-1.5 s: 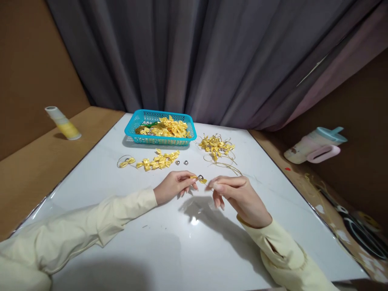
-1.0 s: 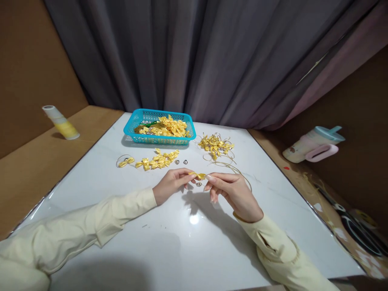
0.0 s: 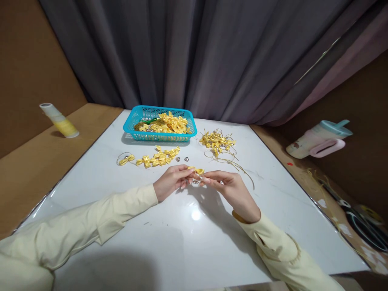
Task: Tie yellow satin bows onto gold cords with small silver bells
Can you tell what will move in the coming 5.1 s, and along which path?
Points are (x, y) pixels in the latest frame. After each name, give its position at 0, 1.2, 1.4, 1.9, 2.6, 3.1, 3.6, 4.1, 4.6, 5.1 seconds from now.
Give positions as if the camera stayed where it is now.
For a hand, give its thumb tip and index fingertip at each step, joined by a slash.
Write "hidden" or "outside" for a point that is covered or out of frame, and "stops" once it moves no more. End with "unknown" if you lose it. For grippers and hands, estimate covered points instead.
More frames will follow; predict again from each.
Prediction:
yellow satin bow with silver bell and gold cord: (197, 171) (197, 175) (198, 176) (198, 179) (200, 186) (201, 189) (200, 189) (199, 190) (199, 188) (201, 191)
pink thread snips: hidden hidden hidden (223, 184) (227, 181) (220, 204) (213, 205) (211, 205) (212, 204) (218, 195)
left hand: (196, 170)/(194, 176) (200, 172)/(196, 183) (199, 170)/(197, 184) (197, 176)/(195, 186) (200, 183)/(196, 193) (200, 187)/(196, 198) (199, 190)/(196, 200) (201, 188)/(198, 199) stops
right hand: (203, 177)/(199, 178) (212, 185)/(198, 182) (211, 186)/(198, 184) (212, 192)/(203, 193) (226, 183)/(224, 186) (211, 203)/(215, 205) (207, 203)/(206, 206) (206, 203)/(205, 209) (208, 207)/(207, 209) (214, 200)/(210, 194)

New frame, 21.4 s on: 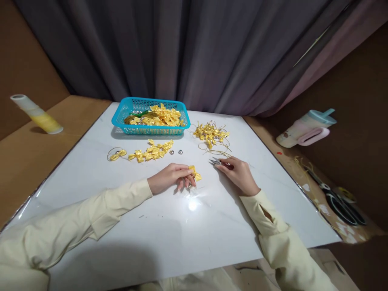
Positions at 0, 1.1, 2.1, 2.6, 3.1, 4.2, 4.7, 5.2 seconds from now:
yellow satin bow with silver bell and gold cord: (195, 173) (195, 171) (195, 173) (200, 179) (201, 185) (201, 192) (202, 197) (201, 205)
left hand: (198, 171)/(195, 182) (197, 170)/(197, 179) (196, 171)/(199, 178) (200, 177)/(196, 188) (203, 180)/(192, 191) (195, 193)/(201, 199) (198, 183)/(196, 197) (200, 200)/(201, 204)
right hand: (218, 164)/(218, 161) (191, 189)/(194, 189) (209, 187)/(205, 185) (199, 201)/(192, 190) (187, 209)/(185, 213) (208, 195)/(208, 199) (209, 200)/(209, 202) (212, 208)/(209, 211)

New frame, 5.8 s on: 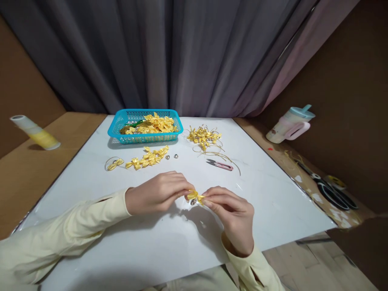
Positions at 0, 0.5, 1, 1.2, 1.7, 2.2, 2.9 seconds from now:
yellow satin bow with silver bell and gold cord: (195, 196) (196, 191) (188, 195) (190, 197) (192, 184) (194, 181) (199, 200)
left hand: (189, 193)/(195, 196) (191, 187)/(188, 196) (196, 182)/(192, 206) (198, 194)/(189, 207) (192, 184)/(187, 193) (195, 183)/(191, 189) (198, 202)/(194, 207)
right hand: (205, 200)/(203, 203) (205, 197)/(203, 200) (205, 210)/(196, 201) (206, 209)/(196, 202) (211, 199)/(210, 199) (209, 201)/(208, 203) (217, 175)/(215, 176)

